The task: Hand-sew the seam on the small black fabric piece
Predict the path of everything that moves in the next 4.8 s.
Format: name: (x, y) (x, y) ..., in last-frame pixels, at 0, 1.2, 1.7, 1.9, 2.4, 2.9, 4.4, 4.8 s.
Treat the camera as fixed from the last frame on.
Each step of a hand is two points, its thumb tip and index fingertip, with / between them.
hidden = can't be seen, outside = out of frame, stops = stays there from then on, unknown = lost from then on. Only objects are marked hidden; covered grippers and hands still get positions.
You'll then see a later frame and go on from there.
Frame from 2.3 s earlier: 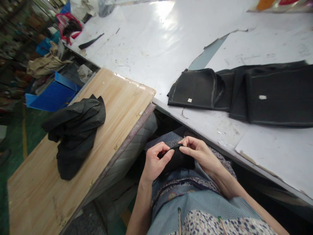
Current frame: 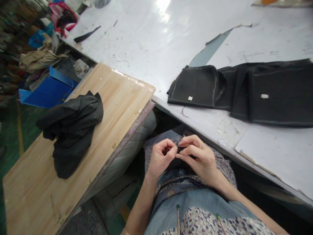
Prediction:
small black fabric piece: (176, 161) (184, 161) (185, 160) (183, 161) (182, 160) (181, 160) (171, 154) (171, 154)
left hand: (177, 147)/(174, 153) (180, 150)/(178, 155) (180, 150)/(178, 155) (180, 149)/(178, 154) (181, 149)/(178, 152) (182, 150)/(177, 154) unknown
right hand: (177, 154)/(181, 158) (183, 151)/(184, 147) (184, 145)/(184, 147) (185, 150)/(185, 148) (185, 149)/(187, 151) (184, 149)/(186, 152) (184, 146)/(185, 147) (184, 145)/(187, 148)

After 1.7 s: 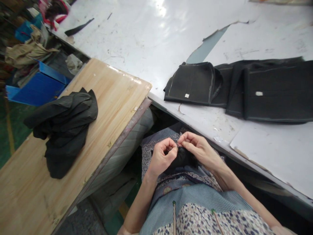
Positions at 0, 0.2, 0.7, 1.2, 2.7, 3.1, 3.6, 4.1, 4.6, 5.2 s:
small black fabric piece: (181, 157) (179, 158) (178, 157) (177, 157) (168, 152) (167, 152) (167, 151) (165, 150) (165, 151) (163, 150)

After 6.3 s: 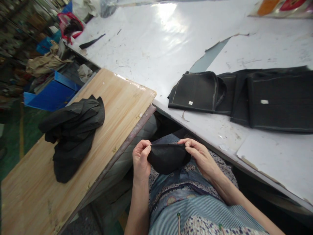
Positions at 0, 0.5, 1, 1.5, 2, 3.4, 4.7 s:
small black fabric piece: (168, 158) (168, 158) (167, 159) (168, 157) (168, 156) (175, 162) (174, 164)
left hand: (151, 146)/(149, 151) (151, 146)/(150, 152) (152, 146)/(151, 151) (152, 147)/(151, 152) (152, 145)/(152, 148) (174, 150)/(174, 155) (177, 153)/(173, 154)
right hand: (185, 147)/(189, 151) (185, 147)/(189, 151) (180, 155)/(186, 159) (181, 148)/(188, 152) (181, 148)/(189, 152) (178, 159)/(184, 158) (178, 160)/(181, 160)

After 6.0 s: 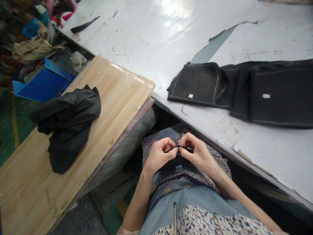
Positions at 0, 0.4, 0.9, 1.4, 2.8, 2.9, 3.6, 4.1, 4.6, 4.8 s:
small black fabric piece: (176, 159) (176, 160) (177, 161) (177, 160) (173, 156) (173, 156) (174, 157) (174, 156) (175, 153) (176, 152)
right hand: (181, 148)/(183, 147) (180, 146)/(181, 146) (183, 148)/(183, 147) (180, 145)/(183, 146) (180, 144)/(182, 146) (180, 144)/(182, 146) (181, 143)/(182, 147) (181, 146)/(183, 149) (185, 143)/(188, 146) (186, 142)/(190, 145)

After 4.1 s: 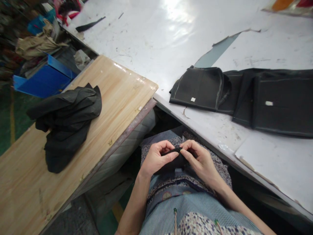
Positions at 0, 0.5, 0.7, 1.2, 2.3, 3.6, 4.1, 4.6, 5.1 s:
small black fabric piece: (174, 160) (176, 157) (176, 156) (176, 156) (179, 156) (178, 159) (185, 161) (188, 163) (186, 164)
left hand: (179, 153)/(174, 154) (177, 154)/(172, 154) (177, 154)/(170, 156) (177, 153)/(171, 155) (178, 153)/(172, 154) (179, 157)/(175, 153) (183, 155)/(183, 148) (186, 159)/(187, 156) (185, 161)/(180, 161)
right hand: (182, 150)/(183, 154) (186, 147)/(189, 151) (187, 147)/(191, 149) (186, 154)/(191, 156) (184, 152)/(191, 153) (181, 154)/(186, 153) (186, 154)/(193, 153) (192, 161)/(198, 159) (190, 159)/(196, 158)

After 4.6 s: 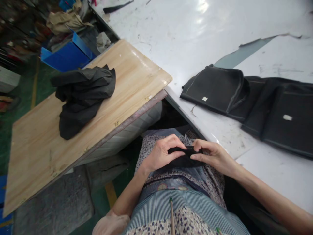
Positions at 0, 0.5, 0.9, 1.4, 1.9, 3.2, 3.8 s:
small black fabric piece: (186, 157) (184, 158) (180, 158) (176, 155) (175, 155) (170, 150) (170, 157)
left hand: (185, 154)/(187, 151) (184, 155)/(178, 154) (179, 157)/(170, 156) (171, 154)/(167, 142) (172, 152)/(167, 143) (163, 144)/(162, 144) (172, 144)/(169, 152)
right hand: (191, 156)/(197, 156) (189, 154)/(195, 155) (186, 154)/(193, 159) (188, 152)/(196, 156) (188, 148)/(198, 153) (182, 148)/(192, 151) (172, 151)/(181, 153)

